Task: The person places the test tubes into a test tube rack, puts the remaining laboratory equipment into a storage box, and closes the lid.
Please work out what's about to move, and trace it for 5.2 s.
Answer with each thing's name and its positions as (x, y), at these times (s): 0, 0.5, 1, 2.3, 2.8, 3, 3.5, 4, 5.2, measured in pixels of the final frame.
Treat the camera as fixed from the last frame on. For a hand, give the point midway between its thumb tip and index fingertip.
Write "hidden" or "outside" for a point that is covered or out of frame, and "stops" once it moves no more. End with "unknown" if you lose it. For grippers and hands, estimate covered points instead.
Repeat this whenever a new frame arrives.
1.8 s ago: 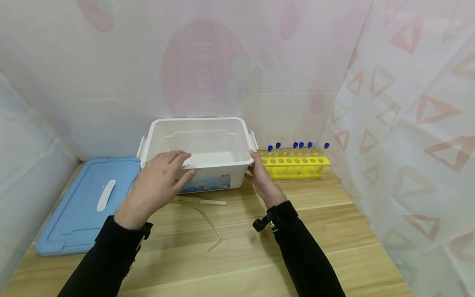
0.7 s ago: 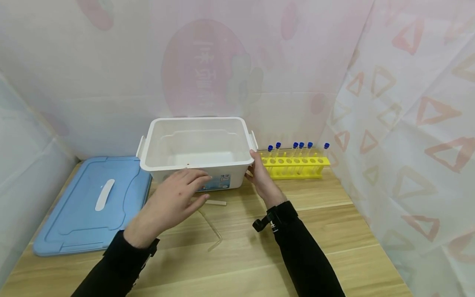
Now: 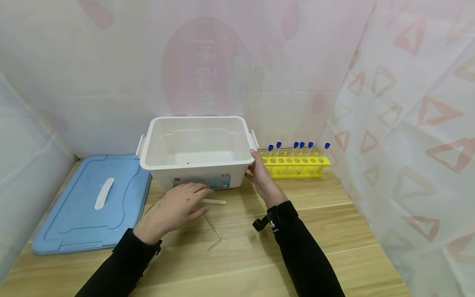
wooden test tube clamp: (206, 200) (206, 200) (202, 203) (202, 198) (200, 190) (198, 188) (196, 179) (194, 167) (196, 144)
left hand: (204, 200) (197, 203) (194, 203) (191, 197) (189, 190) (187, 189) (183, 181) (182, 170) (187, 146)

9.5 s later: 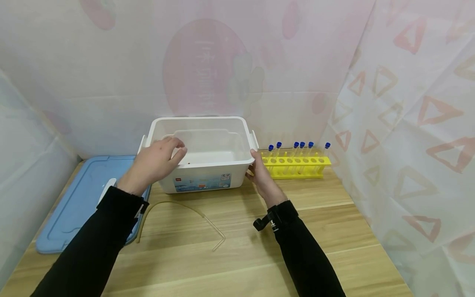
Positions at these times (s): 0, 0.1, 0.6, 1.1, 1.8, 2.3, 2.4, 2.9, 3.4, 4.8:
yellow rubber hose with bent glass tip: (179, 204) (179, 204) (179, 204) (179, 204) (179, 204) (179, 204) (179, 204) (179, 204) (190, 206) (193, 199)
left hand: (179, 149) (178, 151) (175, 161) (174, 172) (180, 183) (186, 190) (187, 192) (187, 200) (185, 208) (187, 199)

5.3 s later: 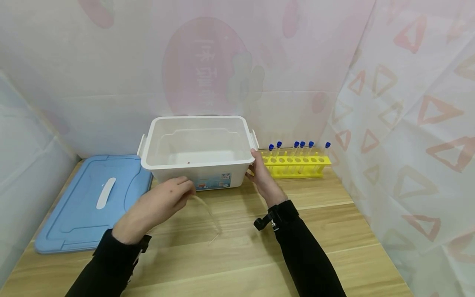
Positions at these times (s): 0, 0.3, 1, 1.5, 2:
yellow rubber hose with bent glass tip: (193, 195) (193, 192) (193, 180) (191, 161) (192, 134)
left hand: (186, 195) (187, 195) (189, 183) (189, 165) (191, 139)

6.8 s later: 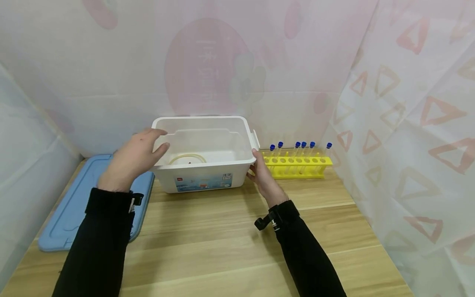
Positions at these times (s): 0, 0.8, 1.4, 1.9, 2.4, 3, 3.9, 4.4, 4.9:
blue lid with white handle: (101, 198) (101, 198) (101, 198) (101, 198) (101, 198) (100, 198) (87, 179) (77, 167) (68, 152)
left hand: (163, 140) (124, 151) (109, 171) (105, 187) (102, 194) (99, 191) (89, 173) (78, 163) (65, 152)

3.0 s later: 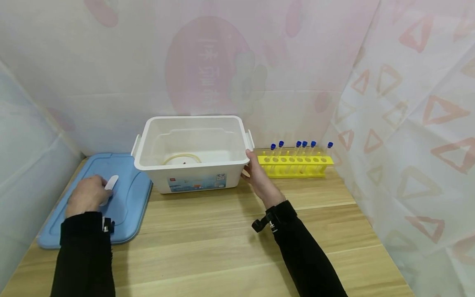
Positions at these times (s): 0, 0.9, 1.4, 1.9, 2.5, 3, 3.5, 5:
blue lid with white handle: (100, 196) (88, 177) (77, 165) (69, 151) (69, 132) (80, 113) (98, 100) (146, 99)
left hand: (100, 190) (89, 172) (79, 162) (66, 151) (61, 135) (68, 115) (84, 103) (135, 103)

